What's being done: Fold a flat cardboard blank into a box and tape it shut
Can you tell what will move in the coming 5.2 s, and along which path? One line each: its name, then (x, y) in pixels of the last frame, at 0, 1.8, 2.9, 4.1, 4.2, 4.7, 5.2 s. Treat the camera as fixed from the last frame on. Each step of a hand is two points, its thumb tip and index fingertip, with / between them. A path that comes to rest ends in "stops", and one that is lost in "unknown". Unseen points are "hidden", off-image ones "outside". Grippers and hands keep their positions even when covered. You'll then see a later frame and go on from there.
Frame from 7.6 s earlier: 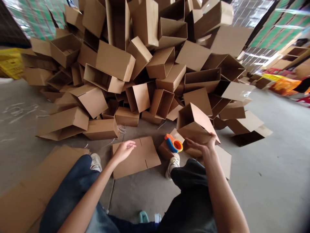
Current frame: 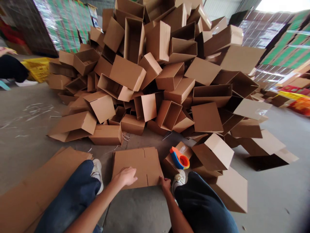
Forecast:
brown cardboard box blank: (138, 168) (134, 180) (138, 185) (139, 187) stops
left hand: (136, 179)/(136, 174) (142, 170)/(139, 176) (143, 174)/(139, 180) (143, 175)/(136, 179) (143, 175)/(135, 179) (143, 175)/(135, 179) (140, 175)/(135, 173)
right hand: (159, 175)/(162, 178) (141, 165)/(140, 165) (137, 190)/(135, 189) (141, 184)/(144, 170) stops

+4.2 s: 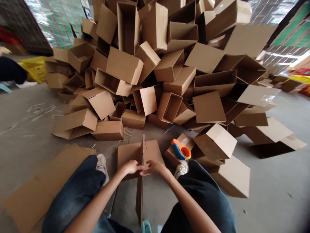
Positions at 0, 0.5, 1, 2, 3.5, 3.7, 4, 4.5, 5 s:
brown cardboard box blank: (141, 178) (141, 178) (141, 179) (144, 165) (144, 156) (142, 155) (140, 157) (142, 159) (144, 161)
left hand: (144, 167)/(138, 171) (144, 167)/(137, 171) (142, 167)/(137, 166) (133, 160)/(127, 151) (121, 164)/(124, 157) (120, 164)/(122, 157) (120, 168)/(121, 162) (126, 166)/(123, 162) (128, 152)/(121, 157)
right hand: (143, 175)/(146, 162) (143, 175)/(147, 163) (144, 176)/(147, 162) (156, 159)/(156, 160) unknown

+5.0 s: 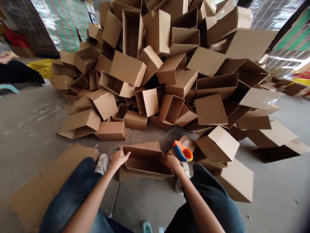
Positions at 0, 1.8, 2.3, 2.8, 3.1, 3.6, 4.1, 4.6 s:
left hand: (130, 152)/(123, 157) (137, 160)/(129, 164) (131, 154)/(125, 161) (135, 157)/(126, 157) (133, 159)/(125, 158) (132, 159)/(125, 164) stops
right hand: (164, 161)/(167, 160) (164, 156)/(165, 157) (164, 156)/(165, 157) (164, 155)/(165, 157) (164, 156)/(165, 157) (164, 156)/(165, 158) (165, 158)/(164, 159) (160, 148)/(166, 155)

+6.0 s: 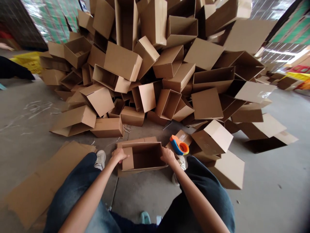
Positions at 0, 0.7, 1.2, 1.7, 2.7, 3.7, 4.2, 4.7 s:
left hand: (129, 156)/(123, 160) (130, 155)/(123, 159) (131, 155)/(124, 159) (132, 156)/(124, 160) (133, 155)/(126, 157) (133, 155)/(126, 158) (132, 155)/(125, 157) (136, 156)/(127, 155)
right hand: (164, 156)/(162, 151) (153, 156)/(158, 153) (160, 151)/(159, 148) (164, 155)/(159, 149) unknown

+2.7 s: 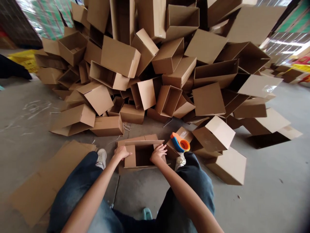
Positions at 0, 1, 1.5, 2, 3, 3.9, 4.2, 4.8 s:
brown cardboard box blank: (143, 155) (145, 157) (144, 155) (144, 157) (146, 150) (155, 145) (153, 147) (138, 155)
left hand: (133, 154)/(126, 156) (133, 154)/(126, 157) (133, 154)/(125, 156) (136, 154)/(127, 154) (123, 150)/(125, 151) (140, 156)/(148, 148) (139, 156)/(146, 153) (125, 144)/(120, 135)

